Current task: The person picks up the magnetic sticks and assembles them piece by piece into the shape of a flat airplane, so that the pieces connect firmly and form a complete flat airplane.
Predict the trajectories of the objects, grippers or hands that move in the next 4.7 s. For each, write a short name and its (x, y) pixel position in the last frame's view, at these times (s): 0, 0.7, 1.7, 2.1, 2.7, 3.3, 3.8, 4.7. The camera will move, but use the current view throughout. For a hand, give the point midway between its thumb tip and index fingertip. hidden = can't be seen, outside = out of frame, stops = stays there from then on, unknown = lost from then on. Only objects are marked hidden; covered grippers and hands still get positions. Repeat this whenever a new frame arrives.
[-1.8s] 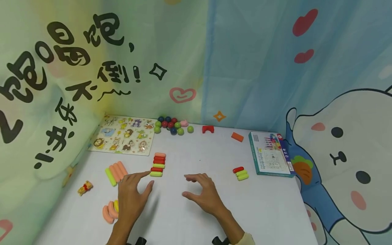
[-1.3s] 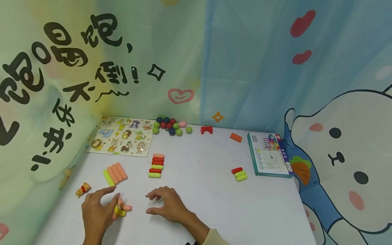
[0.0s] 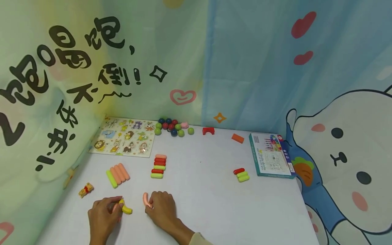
pink curved magnetic stick: (146, 200) (156, 194) (177, 172) stops
yellow curved magnetic stick: (125, 208) (133, 202) (177, 185) (179, 184) stops
short pink magnetic stick: (160, 157) (160, 157) (160, 157) (160, 157) (160, 157) (159, 156) (172, 158) (188, 166)
left hand: (128, 198) (140, 197) (181, 179) (181, 177) (181, 175) (180, 174) (180, 173) (181, 171)
right hand: (155, 202) (161, 191) (184, 165) (184, 166) (183, 168) (172, 157) (178, 156) (195, 165)

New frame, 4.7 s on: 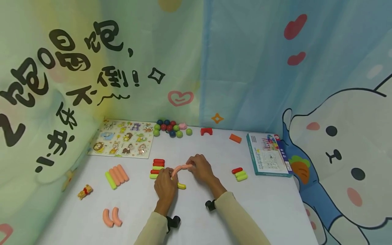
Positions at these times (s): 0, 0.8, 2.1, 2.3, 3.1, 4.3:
short red magnetic stick: (159, 161) (159, 161) (194, 184) (192, 190) (186, 191) (186, 191)
green magnetic ball: (189, 132) (189, 132) (189, 132) (189, 132) (189, 132) (189, 145)
left hand: (180, 171) (177, 172) (186, 186) (188, 188) stops
right hand: (193, 165) (170, 160) (197, 183) (195, 188) (191, 160) (192, 145)

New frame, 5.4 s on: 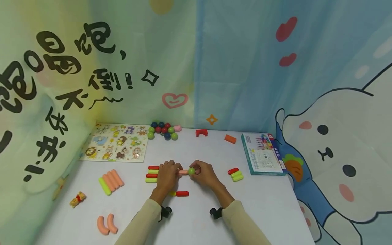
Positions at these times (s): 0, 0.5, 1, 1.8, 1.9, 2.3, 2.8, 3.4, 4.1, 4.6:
green magnetic ball: (174, 136) (174, 136) (182, 145) (197, 159) (198, 166) (195, 191) (192, 194) stops
short red magnetic stick: (154, 167) (154, 167) (154, 167) (154, 167) (154, 167) (154, 167) (154, 167) (156, 165) (158, 161) (191, 164)
left hand: (188, 171) (188, 171) (187, 171) (190, 178) (191, 185) (191, 192) (191, 192) (169, 170) (165, 162) (195, 162)
right hand: (195, 170) (186, 148) (180, 141) (200, 159) (201, 165) (198, 188) (196, 189) (196, 171) stops

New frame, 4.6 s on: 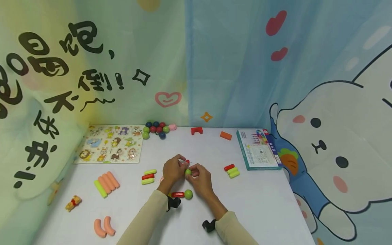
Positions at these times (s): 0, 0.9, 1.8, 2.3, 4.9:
dark blue magnetic ball: (162, 135) (162, 135) (166, 143) (180, 151) (185, 154)
left hand: (191, 160) (190, 158) (172, 142) (189, 152) unknown
right hand: (193, 170) (193, 170) (192, 170) (191, 164) (191, 160)

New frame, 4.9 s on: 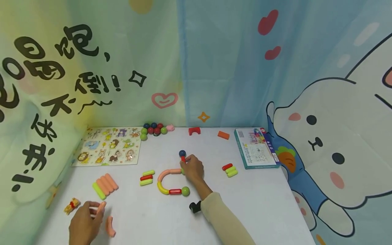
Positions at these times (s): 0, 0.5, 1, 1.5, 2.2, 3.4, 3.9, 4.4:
pink curved magnetic stick: hidden (164, 153) (177, 149) (175, 150) (178, 144) (190, 152) (191, 151) hidden
right hand: (189, 160) (189, 161) (190, 162) (185, 149) (184, 144) (194, 150) (196, 148) (185, 139)

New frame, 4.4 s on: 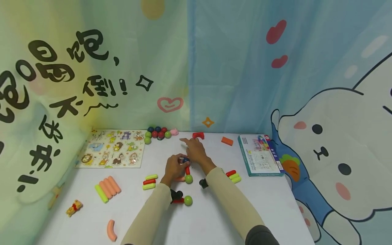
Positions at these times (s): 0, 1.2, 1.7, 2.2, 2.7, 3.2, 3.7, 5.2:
green magnetic ball: (168, 135) (171, 138) (180, 142) (195, 145) (204, 155) (202, 157) stops
long pink magnetic stick: (115, 184) (115, 184) (115, 184) (115, 184) (115, 184) (115, 184) (115, 184) (158, 171)
left hand: (193, 159) (191, 160) (191, 160) (191, 160) (195, 159) (194, 158) (187, 159) (164, 165)
right hand: (189, 143) (183, 137) (188, 141) (198, 146) (207, 154) stops

